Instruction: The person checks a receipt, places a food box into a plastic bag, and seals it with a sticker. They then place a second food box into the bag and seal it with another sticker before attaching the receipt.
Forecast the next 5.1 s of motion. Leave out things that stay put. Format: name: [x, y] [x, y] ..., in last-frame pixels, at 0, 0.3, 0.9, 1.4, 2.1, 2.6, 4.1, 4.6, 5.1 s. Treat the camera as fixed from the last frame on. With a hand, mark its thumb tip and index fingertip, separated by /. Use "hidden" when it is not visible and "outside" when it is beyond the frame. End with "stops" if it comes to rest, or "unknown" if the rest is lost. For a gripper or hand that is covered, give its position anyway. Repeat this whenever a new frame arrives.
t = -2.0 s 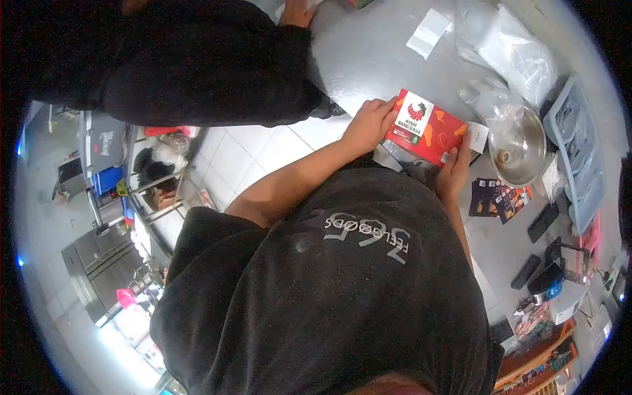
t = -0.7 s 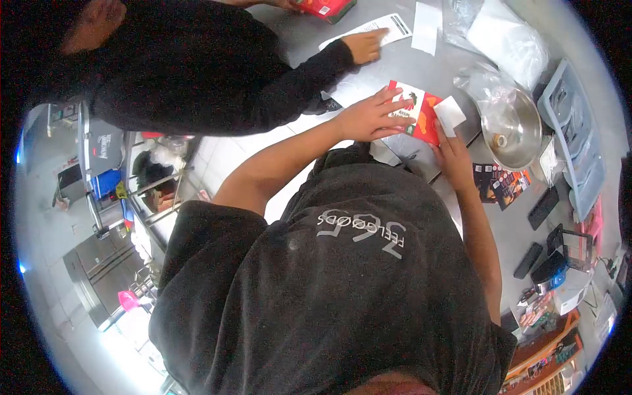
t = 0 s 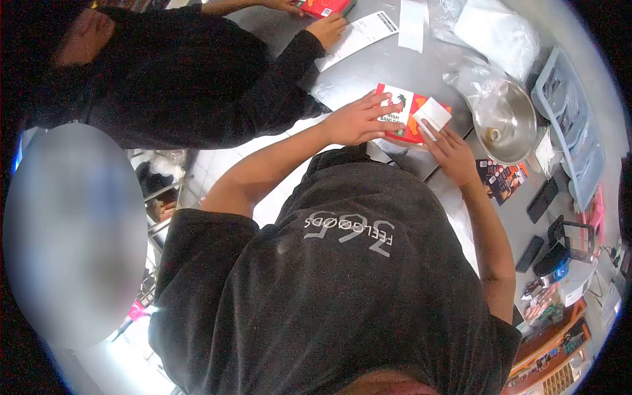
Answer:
red chicken takeaway box: [409, 116] [405, 115] [410, 115] [426, 129] [426, 129] [426, 129] hidden hidden hidden
white order receipt: [433, 116] [438, 116] [457, 111] [489, 194] [502, 254] [512, 343] [524, 385] [533, 379] [542, 355]
left hand: [383, 135]/[402, 128] [384, 137]/[401, 128] [394, 141]/[402, 124] [419, 55]/[418, 48] [459, 52]/[456, 39] [507, 327]/[512, 321] [527, 384]/[527, 384] [536, 378]/[536, 378] [544, 356]/[543, 354]
right hand: [433, 150]/[422, 130] [427, 152]/[424, 127] [438, 143]/[445, 119] [481, 204]/[482, 199] [496, 258]/[498, 254] [501, 355]/[515, 352] [439, 339]/[437, 338] [489, 355]/[488, 355] [520, 374]/[521, 372]

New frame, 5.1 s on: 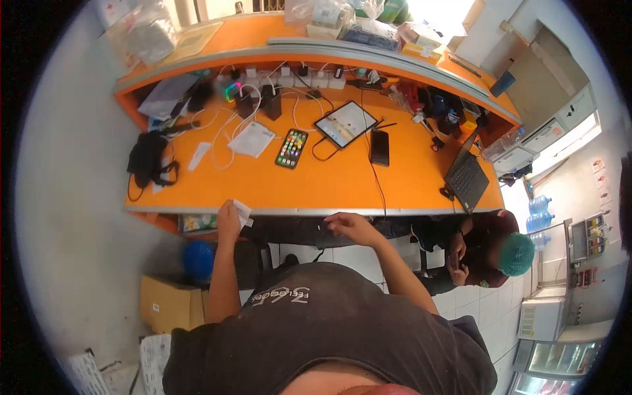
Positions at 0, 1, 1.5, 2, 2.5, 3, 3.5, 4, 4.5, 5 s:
white order receipt: [241, 212] [244, 188] [246, 178] stops
left hand: [232, 204]/[236, 204] [249, 184]/[243, 185] [251, 174]/[242, 175] [250, 173]/[240, 175] [249, 177]/[240, 178] [256, 164]/[247, 166] [249, 177]/[240, 175] stops
right hand: [332, 228]/[328, 222] [362, 21]/[350, 26] [289, 71]/[285, 72] [288, 76]/[281, 77] [289, 76]/[282, 76] [296, 84]/[286, 87] [280, 94]/[271, 96] [308, 75]/[298, 76] [311, 73]/[303, 73] [313, 70]/[307, 71]

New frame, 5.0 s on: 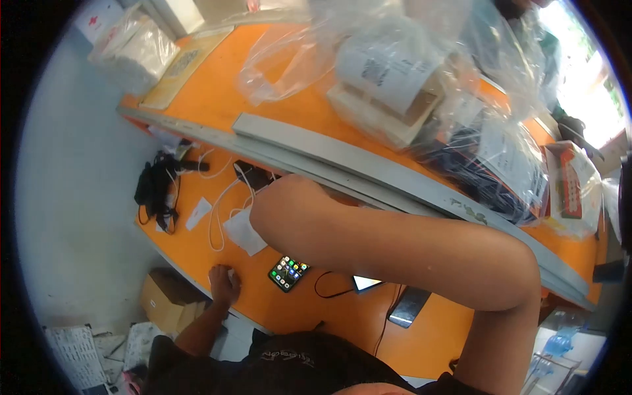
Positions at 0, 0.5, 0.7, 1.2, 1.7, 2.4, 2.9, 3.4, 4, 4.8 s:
clear bag with pale box and brown container: [390, 81] [390, 81] [399, 74] [385, 78] [393, 42] [401, 25] [547, 87] [553, 109] [581, 170] hidden
clear bag with dark food box: [486, 158] [486, 158] [486, 158] [486, 158] [486, 158] [486, 158] [486, 158] [486, 158] [486, 158] [423, 110]
right hand: [307, 235]/[297, 227] [288, 227]/[278, 222] [264, 160]/[268, 146] [378, 27]/outside outside unknown

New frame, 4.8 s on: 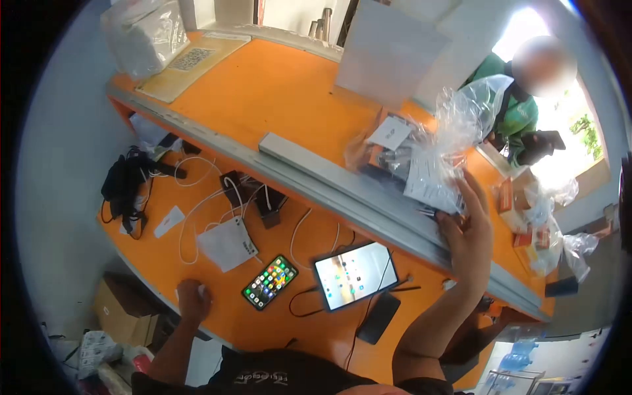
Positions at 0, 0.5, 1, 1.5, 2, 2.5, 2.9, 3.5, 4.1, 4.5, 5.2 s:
white order receipt: [200, 290] [200, 293] [199, 295] [201, 292] [206, 289] [243, 371] outside outside hidden hidden hidden
clear bag with dark food box: [415, 158] [414, 169] [413, 177] [386, 150] hidden hidden hidden hidden hidden hidden hidden
left hand: [207, 290]/[201, 283] [205, 291]/[200, 284] [205, 290]/[199, 285] [205, 291]/[201, 284] [203, 294]/[201, 285] [238, 373]/[241, 368] outside unknown
right hand: [446, 220]/[452, 182] [446, 220]/[452, 196] [448, 231]/[452, 202] [417, 204]/[429, 171] [401, 276]/[429, 256] outside outside unknown

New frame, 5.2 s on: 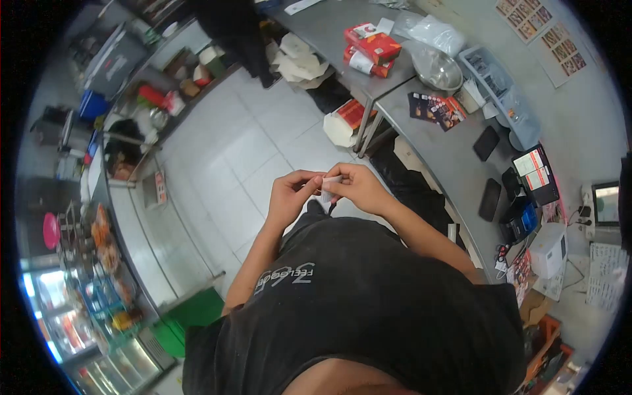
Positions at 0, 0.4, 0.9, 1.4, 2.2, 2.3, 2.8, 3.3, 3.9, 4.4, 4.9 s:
white order receipt: [327, 193] [364, 107] [408, 79] [408, 79] [408, 79] [408, 79] [408, 79] [408, 79] hidden hidden hidden
small torn receipt strip: hidden [337, 87] [322, 42] [367, 23] [365, 44] [362, 46] [361, 38] stops
left hand: [318, 176]/[323, 172] [326, 80]/[328, 83] [316, 40]/[316, 45] [358, 24]/[360, 21] [353, 31]/[363, 25] [353, 36]/[364, 32] [355, 35]/[366, 30] [354, 38]/[364, 35] [354, 39]/[361, 36] [358, 42]/[365, 37] [357, 41]/[373, 33]
right hand: [325, 186]/[323, 183] [372, 101]/[370, 100] [423, 86]/[430, 86] [368, 29]/[368, 32] [365, 47]/[372, 50] [363, 49]/[370, 51] [364, 44]/[369, 47] [366, 44]/[372, 43] [365, 46]/[369, 39] [366, 50]/[369, 40] [379, 48]/[389, 47]

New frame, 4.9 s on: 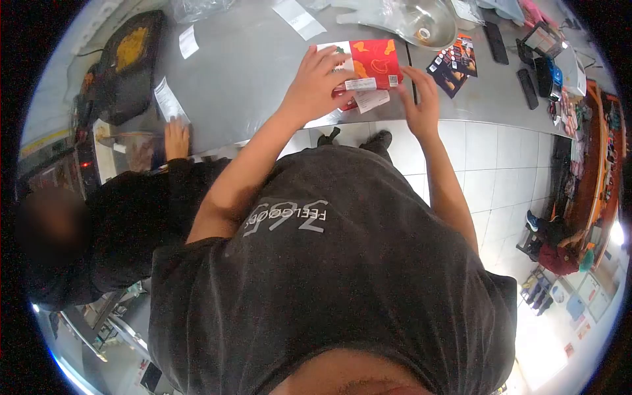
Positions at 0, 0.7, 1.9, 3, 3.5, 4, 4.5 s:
red chicken takeaway box: [359, 65] [277, 62] [261, 65] [269, 71] stops
white order receipt: hidden hidden [353, 11] [412, 105] [427, 125] [405, 138] [386, 144]
small torn receipt strip: [360, 84] [280, 69] [275, 69] [280, 75] stops
white order receipt: [372, 100] [360, 90] [320, 39] stops
left hand: [350, 93]/[361, 67] [287, 76]/[267, 37] [283, 92]/[274, 71] [422, 116]/[418, 100] [433, 140]/[436, 123] [398, 138]/[394, 130] [379, 136]/[380, 131]
right hand: [397, 84]/[402, 69] [374, 90]/[385, 73] [355, 9]/[349, 2] [445, 129]/[430, 115] [439, 138]/[438, 129] [413, 149]/[399, 130] [391, 152]/[381, 136]

